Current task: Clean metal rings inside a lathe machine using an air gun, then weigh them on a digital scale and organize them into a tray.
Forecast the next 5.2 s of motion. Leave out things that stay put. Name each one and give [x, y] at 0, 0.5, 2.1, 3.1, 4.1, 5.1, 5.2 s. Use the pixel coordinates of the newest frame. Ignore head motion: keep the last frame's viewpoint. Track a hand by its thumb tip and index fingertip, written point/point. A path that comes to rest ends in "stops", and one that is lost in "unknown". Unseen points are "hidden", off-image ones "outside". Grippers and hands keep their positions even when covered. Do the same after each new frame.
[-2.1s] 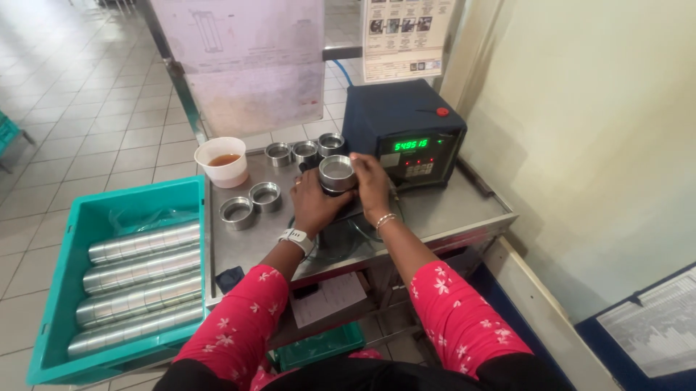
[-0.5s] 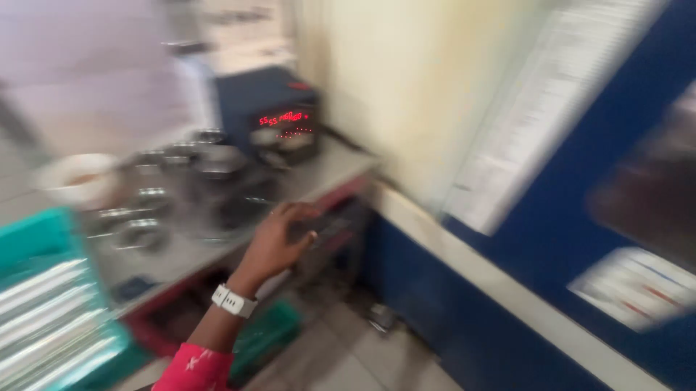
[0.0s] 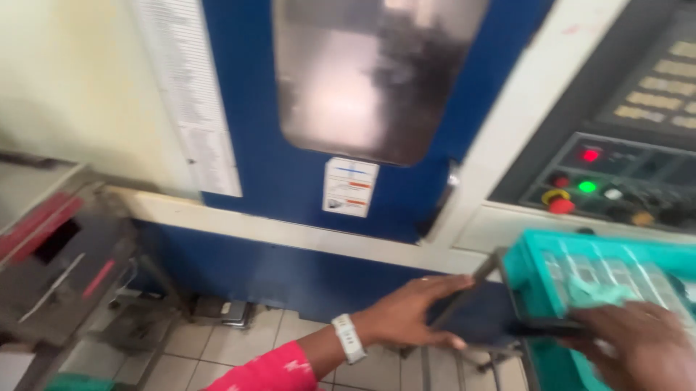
black air gun with blue hose: [538, 327] [476, 167] [212, 120] [177, 138] [181, 145] [300, 114] [300, 111]
blue sliding lathe door with window: [359, 114] [360, 107] [140, 49] [132, 52] [139, 24] stops
shiny metal ring: hidden hidden hidden [352, 116] [322, 104] [333, 130] [334, 134]
left hand: [456, 347]/[469, 289] [486, 196]/[476, 185] [241, 136]/[233, 140] [215, 146]/[209, 139] [216, 149]/[174, 127] [292, 127]/[287, 109] [291, 125]/[288, 107]
right hand: [574, 347]/[575, 315] outside [631, 249]/[630, 251] [361, 105]/[351, 106] [331, 88]/[322, 99] [336, 110]/[329, 126] [337, 115]/[330, 131]

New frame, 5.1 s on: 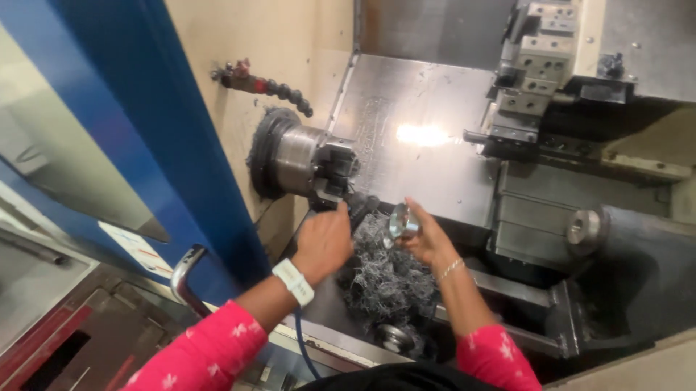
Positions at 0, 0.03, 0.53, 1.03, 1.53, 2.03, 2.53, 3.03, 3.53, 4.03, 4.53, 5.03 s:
black air gun with blue hose: [357, 211] [358, 206] [351, 198] [356, 194] [334, 220] [216, 245] [212, 248] [219, 258] [262, 256] [290, 320] [364, 326] outside
blue sliding lathe door with window: [103, 163] [103, 163] [103, 163] [103, 163] [103, 163] [103, 163] [103, 163] [123, 156] [90, 143] [63, 158] [222, 258] outside
shiny metal ring: [401, 223] [403, 228] [422, 256] [385, 206] [366, 183] [357, 186] [352, 177] [353, 175] hidden hidden hidden hidden
shiny metal ring: hidden hidden hidden hidden hidden hidden hidden hidden hidden [401, 285] outside outside
left hand: [344, 230]/[340, 204] [343, 226]/[341, 200] [341, 224]/[333, 203] [345, 222]/[337, 202] [323, 245]/[316, 228] [236, 276]/[234, 252] [236, 271]/[231, 248] [242, 280]/[237, 264] [274, 276]/[269, 251] [300, 336]/[296, 312] [385, 378]/[383, 332] outside
right hand: [408, 198]/[397, 213] [409, 206]/[397, 220] [429, 246]/[418, 247] [390, 195]/[384, 199] [368, 169]/[366, 173] [353, 174]/[357, 173] [352, 175]/[357, 174] [352, 176]/[358, 173] [359, 170]/[354, 173] [414, 273]/[406, 284] outside outside

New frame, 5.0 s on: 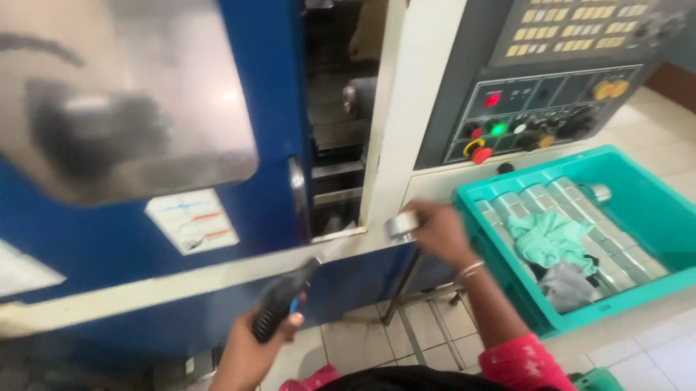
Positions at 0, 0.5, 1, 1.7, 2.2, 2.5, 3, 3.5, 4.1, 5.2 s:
black air gun with blue hose: [281, 301] [224, 378] [221, 366] [216, 373] [198, 372] [193, 385] [196, 385] [197, 375] [194, 357] [228, 323]
blue sliding lathe door with window: [163, 130] [245, 147] stops
shiny metal ring: [401, 226] [296, 264] [285, 258] [293, 253] [282, 262] [290, 249] [311, 256] [304, 270] [309, 245] [357, 271]
left hand: [299, 320]/[293, 309] [251, 390]/outside [242, 374]/[229, 385] [233, 382]/[214, 387] [225, 386]/outside outside outside [225, 385]/outside [219, 369]/outside [240, 342]/[215, 364]
right hand: [411, 233]/[405, 214] [297, 255]/[299, 251] [287, 253]/[283, 245] [294, 247]/[292, 241] [282, 255]/[274, 247] [277, 236]/[275, 231] [287, 231]/[283, 240] [276, 258]/[292, 259] [277, 227]/[285, 235] [353, 272]/[359, 265]

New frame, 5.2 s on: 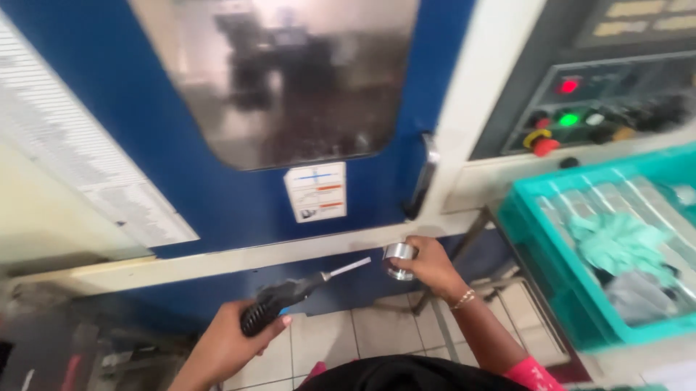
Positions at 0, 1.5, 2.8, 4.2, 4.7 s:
shiny metal ring: [400, 261] outside outside outside outside
left hand: [288, 322]/[264, 339] outside outside outside outside
right hand: [396, 262]/[402, 255] outside outside outside outside

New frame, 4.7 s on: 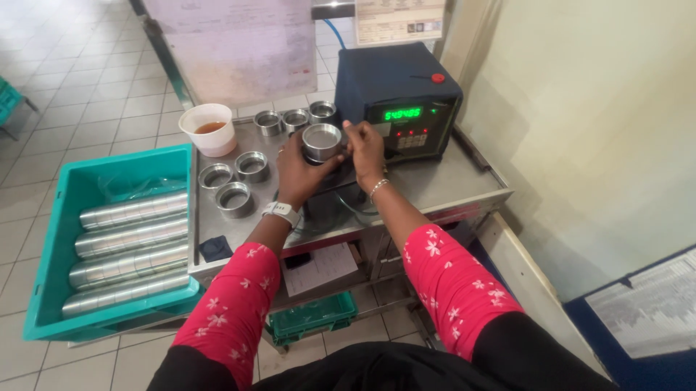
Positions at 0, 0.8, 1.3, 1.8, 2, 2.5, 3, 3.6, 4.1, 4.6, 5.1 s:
shiny metal ring: [234, 199] [234, 199] [234, 199] [234, 199] [234, 199] [234, 199] [226, 201] [157, 197] [126, 179] [97, 179] [97, 179]
shiny metal ring: [215, 178] [215, 178] [215, 178] [215, 178] [215, 178] [215, 178] [215, 178] [215, 178] [215, 178] [200, 189] [168, 188]
shiny metal ring: [322, 142] [193, 159] [79, 199] [120, 196] [145, 199] [86, 176] [80, 187] stops
small dark blue cloth: [215, 249] [215, 249] [226, 256] [193, 203] [191, 205] [228, 189] [243, 188] [188, 203] [210, 177] [200, 180] [188, 183]
left hand: [342, 160]/[312, 135] [202, 148]/[204, 137] [122, 216]/[118, 190] [166, 220]/[119, 167] [175, 208]/[173, 201] [126, 180]/[94, 175] [195, 204]/[172, 152] [176, 200]/[166, 203] [155, 172]/[126, 171] [199, 211]/[174, 156] [180, 184]/[175, 181]
right hand: [345, 126]/[353, 142] [245, 229]/[247, 223] [231, 254]/[236, 251] [181, 188]/[187, 181] [180, 192]/[189, 182] [232, 192]/[235, 179] [230, 189]/[240, 180] [184, 194]/[188, 181] [215, 177]/[212, 161] [218, 175]/[225, 167] [189, 182]/[193, 172]

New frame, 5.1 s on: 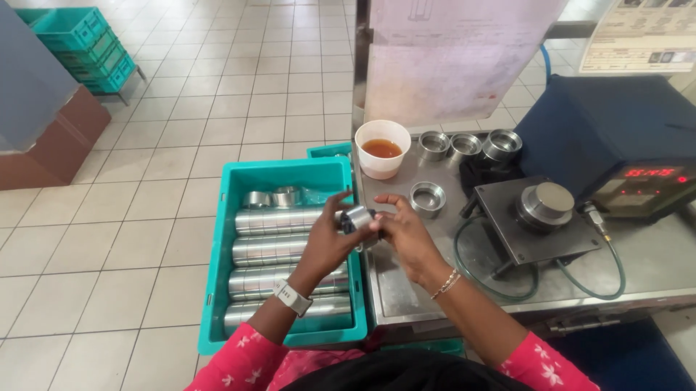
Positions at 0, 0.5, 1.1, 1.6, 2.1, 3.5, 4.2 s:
shiny metal ring: [355, 219] [317, 187] [309, 196] [309, 196] hidden hidden hidden
shiny metal ring: [426, 199] [426, 194] [386, 220] [363, 227] [305, 175] hidden hidden
small dark blue cloth: [372, 215] [389, 218] [408, 222] [405, 227] [401, 232] hidden hidden
left hand: [370, 218]/[352, 207] [335, 185]/[312, 176] [390, 245]/[388, 196] [357, 203]/[358, 202] [319, 171]/[295, 164] outside unknown
right hand: [377, 215]/[376, 202] [414, 210]/[417, 192] [406, 203]/[404, 191] [368, 215]/[367, 198] [415, 236]/[417, 215] unknown

